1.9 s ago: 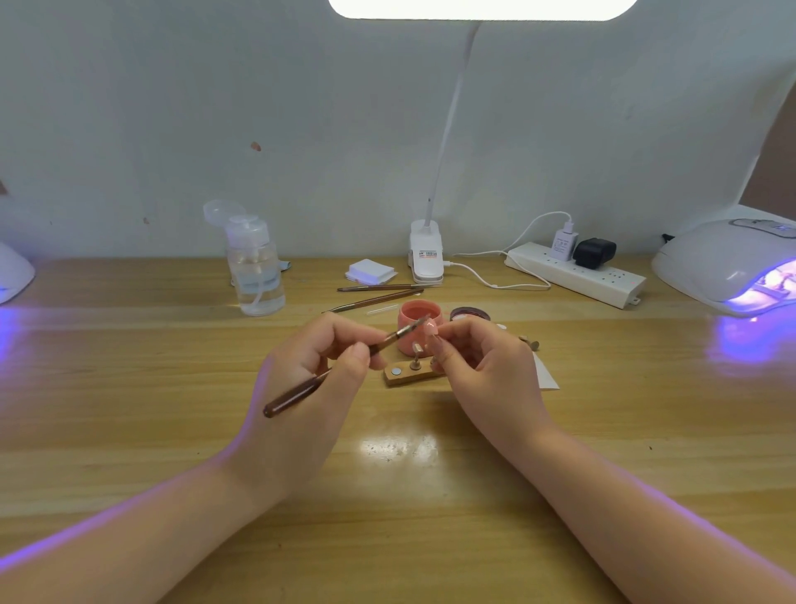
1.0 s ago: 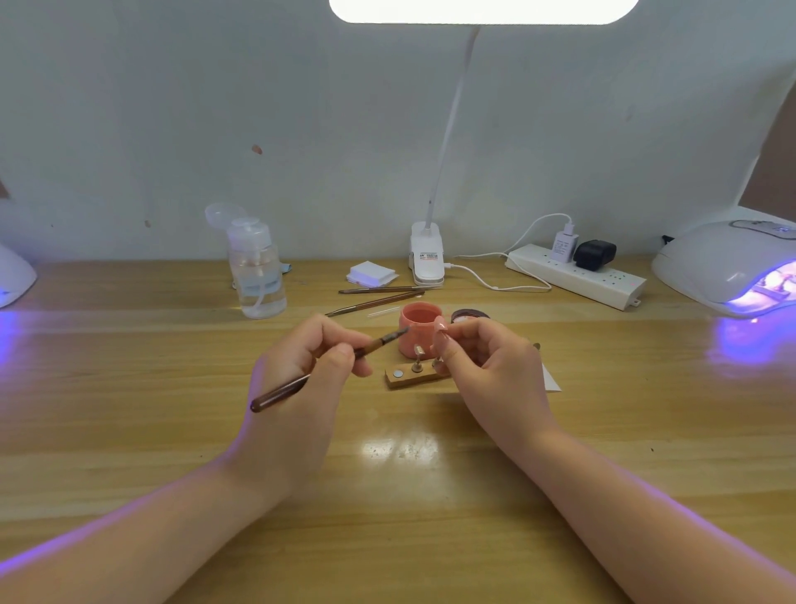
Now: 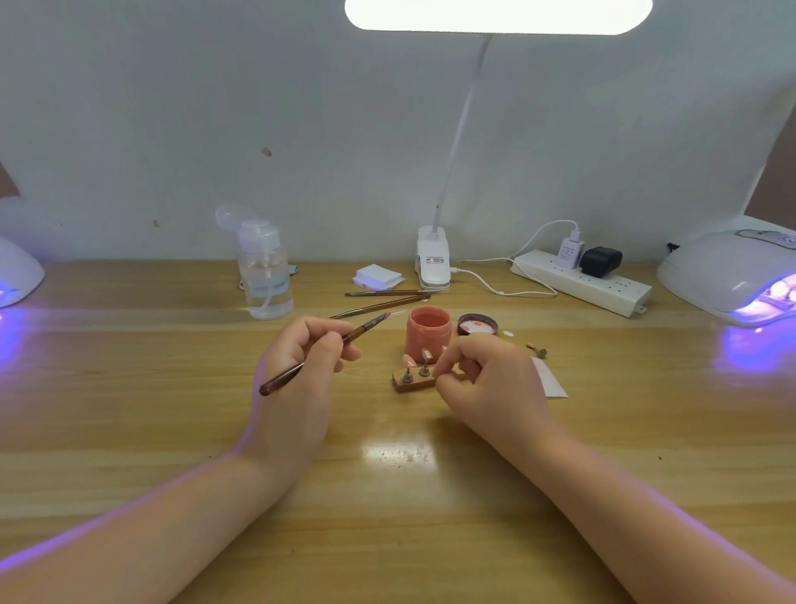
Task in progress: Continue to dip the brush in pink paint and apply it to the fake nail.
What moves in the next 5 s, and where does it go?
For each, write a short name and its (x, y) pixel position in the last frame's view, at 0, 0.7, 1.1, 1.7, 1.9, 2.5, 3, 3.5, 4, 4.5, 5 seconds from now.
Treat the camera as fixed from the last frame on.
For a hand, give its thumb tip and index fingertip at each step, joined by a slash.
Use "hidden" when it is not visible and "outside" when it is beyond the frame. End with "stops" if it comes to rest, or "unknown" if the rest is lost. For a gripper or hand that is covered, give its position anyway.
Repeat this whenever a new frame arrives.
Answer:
brown-handled nail brush: (325, 352) (324, 350) (332, 351) (406, 278) (412, 287) (342, 290) (334, 310) (370, 379) (365, 379) (373, 375) (362, 383)
fake nail on small metal stand: (425, 362) (425, 362) (421, 364) (435, 349) (436, 348) (444, 347) (443, 339) stops
left hand: (330, 336)/(355, 331) (332, 335)/(354, 329) (338, 334)/(361, 330) (412, 273)/(420, 291) (420, 288)/(426, 297) (352, 295)/(368, 294) (347, 299)/(364, 290) (390, 366)/(413, 357) (387, 363)/(412, 354) (391, 363)/(419, 352) (384, 367)/(414, 361)
right hand: (445, 374)/(436, 379) (421, 368)/(422, 372) (419, 360)/(419, 365) (432, 360)/(428, 361) (432, 357)/(430, 356) (439, 355)/(436, 355) (443, 349)/(440, 344) stops

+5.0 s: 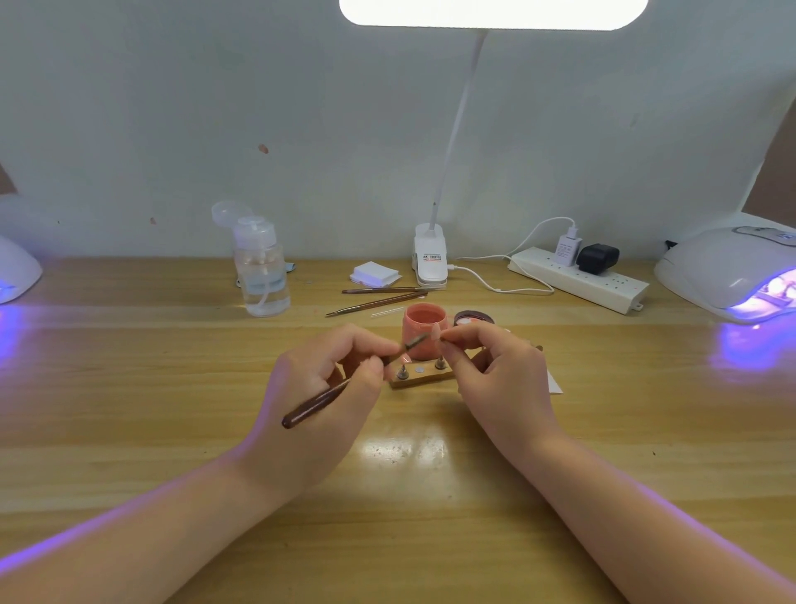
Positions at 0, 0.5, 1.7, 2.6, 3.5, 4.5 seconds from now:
brown-handled nail brush: (356, 379) (377, 279) (341, 301) (362, 391) (376, 379) (359, 369)
left hand: (378, 362)/(407, 356) (391, 269)/(409, 286) (341, 304)/(359, 306) (384, 376)/(408, 364) (400, 369)/(420, 353) (374, 356)/(401, 347)

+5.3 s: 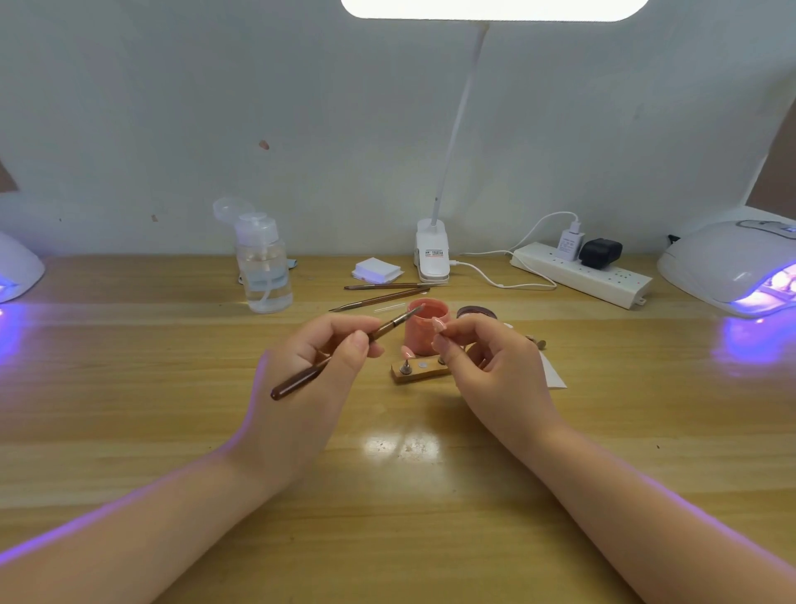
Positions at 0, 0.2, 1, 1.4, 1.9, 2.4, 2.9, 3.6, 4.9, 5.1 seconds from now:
brown-handled nail brush: (348, 350) (360, 374) (350, 371) (358, 370) (359, 378) (371, 364) (355, 372) (373, 282) (329, 287) (348, 338)
left hand: (359, 337)/(384, 324) (380, 358)/(407, 352) (367, 354)/(398, 345) (379, 355)/(405, 344) (387, 362)/(408, 353) (391, 357)/(415, 338) (376, 356)/(400, 344) (396, 268)/(414, 276) (340, 280)/(350, 282) (366, 322)/(385, 306)

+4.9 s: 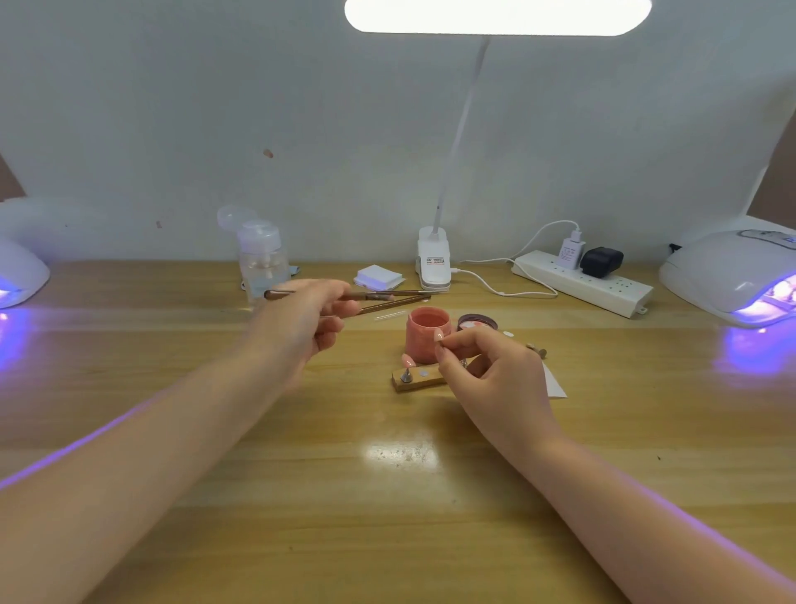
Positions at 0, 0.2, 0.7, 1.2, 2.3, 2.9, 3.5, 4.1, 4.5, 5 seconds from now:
brown-handled nail brush: (331, 295) (349, 347) (364, 376) (368, 384) (358, 378) (359, 390) (355, 385) (350, 384) (347, 325) (416, 282)
left hand: (341, 288)/(352, 290) (367, 331)/(386, 316) (386, 361)/(408, 347) (393, 368)/(416, 359) (381, 364)/(403, 352) (384, 376)/(406, 369) (379, 370)/(402, 363) (376, 361)/(401, 359) (362, 308)/(382, 299) (421, 281)/(431, 295)

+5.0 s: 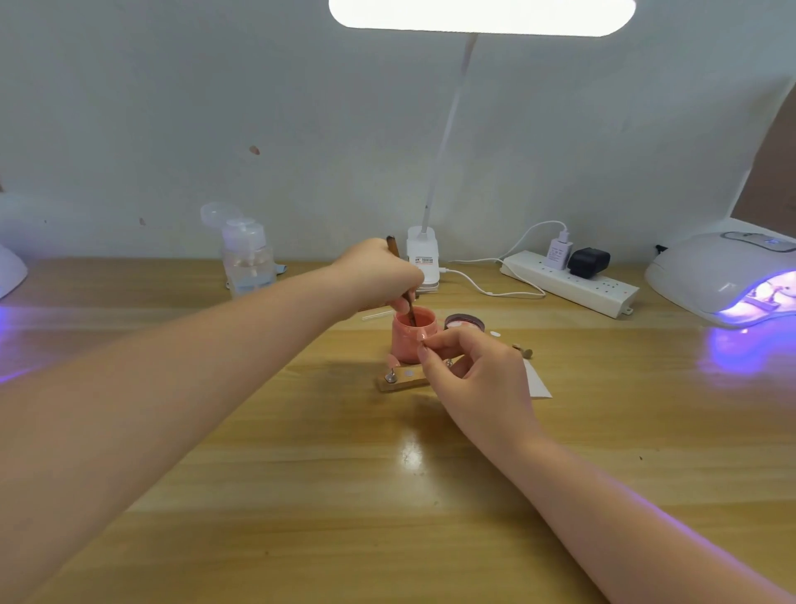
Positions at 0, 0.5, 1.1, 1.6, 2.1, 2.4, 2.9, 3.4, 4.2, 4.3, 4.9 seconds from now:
brown-handled nail brush: (402, 281) (337, 289) (324, 323) (353, 384) (345, 367) (340, 367) (341, 383) (345, 367) (338, 384) (338, 366) (336, 365)
left hand: (407, 281)/(416, 295) (340, 286)/(357, 294) (336, 298)/(351, 302) (373, 378)/(395, 365) (363, 359)/(381, 343) (361, 354)/(380, 343) (369, 371)/(387, 363) (363, 357)/(384, 345) (364, 369)/(384, 364) (360, 355)/(379, 346) (356, 352)/(381, 336)

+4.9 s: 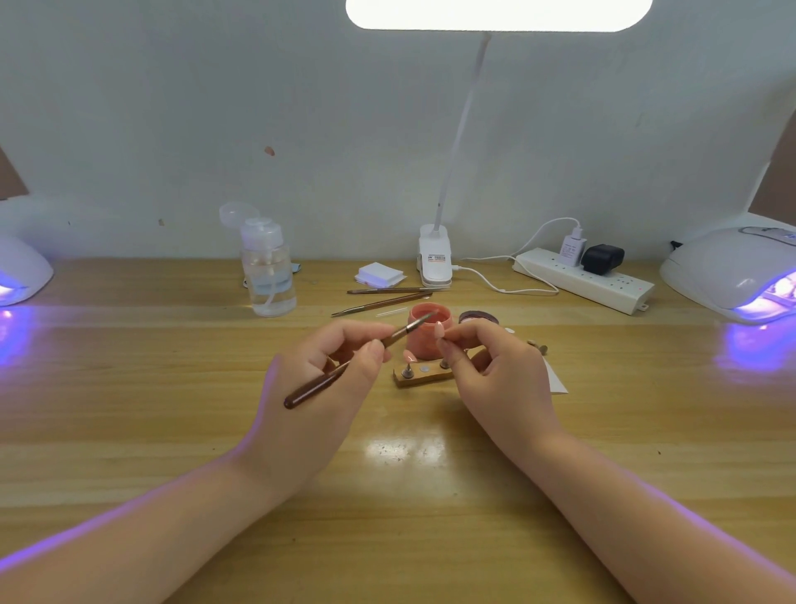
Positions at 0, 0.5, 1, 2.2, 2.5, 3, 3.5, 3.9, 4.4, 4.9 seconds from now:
brown-handled nail brush: (358, 359) (365, 383) (362, 354) (364, 359) (343, 346) (377, 366) (373, 391) (356, 380) (347, 348) (346, 344)
fake nail on small metal stand: (440, 335) (440, 336) (440, 336) (438, 334) (443, 330) (441, 331) (444, 331) (445, 330) (426, 347) (429, 358)
left hand: (378, 346)/(401, 330) (396, 369)/(414, 361) (378, 345)/(400, 334) (378, 353)/(401, 342) (366, 320)/(379, 324) (405, 363)/(420, 352) (398, 374)/(418, 365) (375, 360)/(398, 359) (357, 331)/(375, 322) (362, 330)/(371, 318)
right hand: (441, 344)/(437, 341) (442, 346)/(438, 343) (438, 346)/(436, 342) (439, 343)/(436, 343) (443, 344)/(438, 341) (440, 345)/(438, 341) (441, 341)/(441, 338) (443, 340)/(445, 340) (425, 354)/(425, 359) (431, 353)/(434, 357)

